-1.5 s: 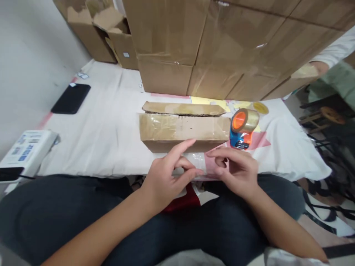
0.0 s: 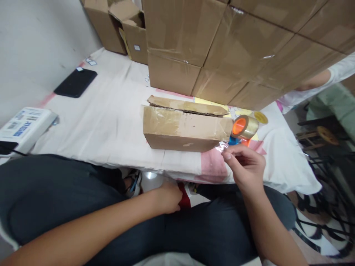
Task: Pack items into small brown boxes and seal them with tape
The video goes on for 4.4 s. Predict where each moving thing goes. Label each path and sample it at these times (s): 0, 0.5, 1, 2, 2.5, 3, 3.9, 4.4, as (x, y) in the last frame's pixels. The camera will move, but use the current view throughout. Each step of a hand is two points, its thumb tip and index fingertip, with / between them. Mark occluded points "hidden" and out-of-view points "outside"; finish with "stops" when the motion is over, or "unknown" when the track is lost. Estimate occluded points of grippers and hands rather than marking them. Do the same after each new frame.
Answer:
small brown cardboard box: (186, 126) (187, 125) (185, 125) (187, 125) (183, 126) (182, 126) (174, 131) (173, 132)
strip of clear tape: (222, 146) (227, 112) (189, 115) (207, 116) (207, 116) (207, 116) hidden hidden
small white label sticker: hidden hidden hidden hidden hidden hidden (247, 106) (236, 116)
left hand: (180, 207)/(177, 199) (175, 139)/(182, 119) (173, 138)/(180, 123) (192, 143)/(195, 119) (191, 146)/(196, 121) (191, 147)/(190, 121) (174, 144)/(181, 125) (236, 122)/(229, 116)
right hand: (222, 152)/(223, 156) (216, 126)/(216, 132) (192, 115)/(195, 120) (223, 111)/(230, 108) (264, 119)/(259, 123) (244, 112)/(239, 110) (252, 104)/(247, 110) (238, 116)/(230, 126)

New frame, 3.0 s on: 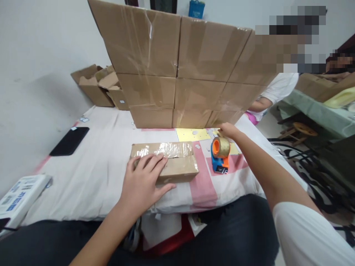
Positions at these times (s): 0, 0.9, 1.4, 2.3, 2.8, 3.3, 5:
small brown cardboard box: (165, 161) (158, 167) (154, 167) (157, 165) (156, 166) (150, 170) (261, 134)
small white label sticker: hidden (214, 132) (203, 147) (190, 171) (183, 183) (184, 193) hidden
left hand: (173, 181)/(168, 159) (157, 183)/(161, 164) (199, 155)/(195, 149) (158, 147)/(146, 141) (160, 148)/(148, 141) (179, 200)/(166, 187) (277, 150)/(283, 141)
right hand: (219, 132)/(216, 130) (216, 131)/(216, 135) (203, 148)/(202, 154) (187, 181)/(187, 179) (182, 184)/(181, 165) (186, 195)/(180, 172) unknown

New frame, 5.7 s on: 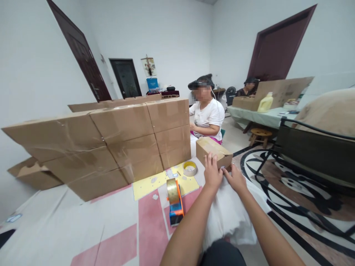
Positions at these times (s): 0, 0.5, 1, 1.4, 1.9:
small brown cardboard box: (29, 174) (29, 174) (29, 174) (29, 174) (41, 172)
left hand: (220, 169)/(217, 155) (156, 209)/(159, 205) (31, 198)/(38, 196) (39, 177)/(31, 179) (34, 179)/(39, 179)
right hand: (223, 168)/(227, 165) (230, 169)/(232, 169) (111, 183)/(119, 188) (39, 192)/(41, 183) (61, 173)/(64, 169)

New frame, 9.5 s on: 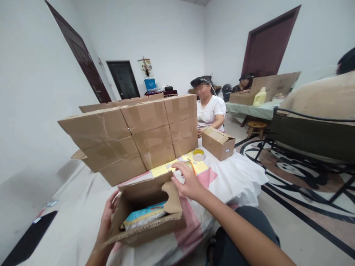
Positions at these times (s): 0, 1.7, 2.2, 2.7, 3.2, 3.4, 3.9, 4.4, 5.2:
orange and blue tape dispenser: (191, 168) (191, 168) (179, 186) (217, 187) (253, 190) (255, 191) (267, 192) (275, 191) (275, 190)
small brown cardboard box: (149, 211) (150, 205) (144, 204) (147, 207) stops
right hand: (173, 179)/(170, 170) (193, 166)/(194, 160) (188, 170)/(185, 177) (201, 162)/(196, 176) (205, 159)/(201, 173) (204, 159)/(201, 174) (206, 159)/(205, 173) (207, 159)/(207, 173) (208, 160)/(207, 174)

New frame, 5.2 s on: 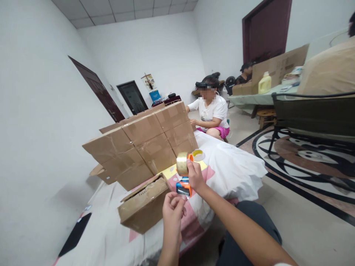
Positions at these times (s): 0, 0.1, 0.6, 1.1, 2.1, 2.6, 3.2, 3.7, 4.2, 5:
orange and blue tape dispenser: (184, 174) (184, 174) (183, 173) (182, 173) (187, 168) (185, 166) (186, 167) (186, 167) (184, 170) (183, 171)
left hand: (185, 194)/(177, 197) (185, 194)/(177, 197) (181, 194)/(174, 198) (185, 197)/(183, 196) (187, 210)/(189, 220) (190, 212)/(191, 213) (187, 187)/(187, 197) (187, 187)/(186, 199) (186, 191)/(184, 203) (181, 193)/(180, 199)
right hand: (188, 159)/(190, 171) (187, 159)/(190, 171) (185, 160)/(189, 172) (185, 161)/(189, 173) (193, 150)/(195, 163) (191, 153)/(195, 165) (190, 153)/(194, 166) (192, 152)/(193, 165) (188, 157)/(191, 170) (189, 153)/(187, 164)

